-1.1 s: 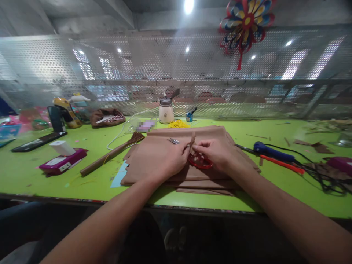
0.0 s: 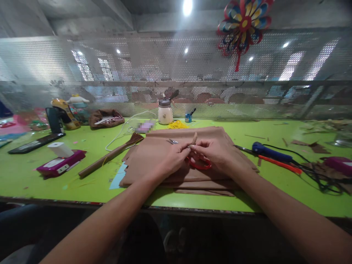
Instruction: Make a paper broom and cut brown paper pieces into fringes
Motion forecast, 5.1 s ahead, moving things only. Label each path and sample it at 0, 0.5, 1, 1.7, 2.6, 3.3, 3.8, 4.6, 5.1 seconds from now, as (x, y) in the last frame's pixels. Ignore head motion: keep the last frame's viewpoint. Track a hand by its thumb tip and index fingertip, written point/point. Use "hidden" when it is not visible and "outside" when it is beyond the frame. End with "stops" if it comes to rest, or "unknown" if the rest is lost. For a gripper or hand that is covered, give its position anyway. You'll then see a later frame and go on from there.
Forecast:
left hand: (193, 149)/(201, 146) (195, 148)/(196, 150) (196, 152)/(195, 155) (194, 148)/(194, 153) (192, 150)/(191, 155) (187, 152)/(187, 160) (189, 149)/(191, 153) (190, 151)/(191, 155) (193, 154)/(200, 156)
right hand: (192, 147)/(196, 155) (193, 145)/(195, 148) (205, 132)/(207, 135) (197, 141)/(196, 146) (194, 143)/(194, 148) (192, 146)/(190, 151) (194, 147)/(190, 146) (197, 141)/(191, 143) unknown

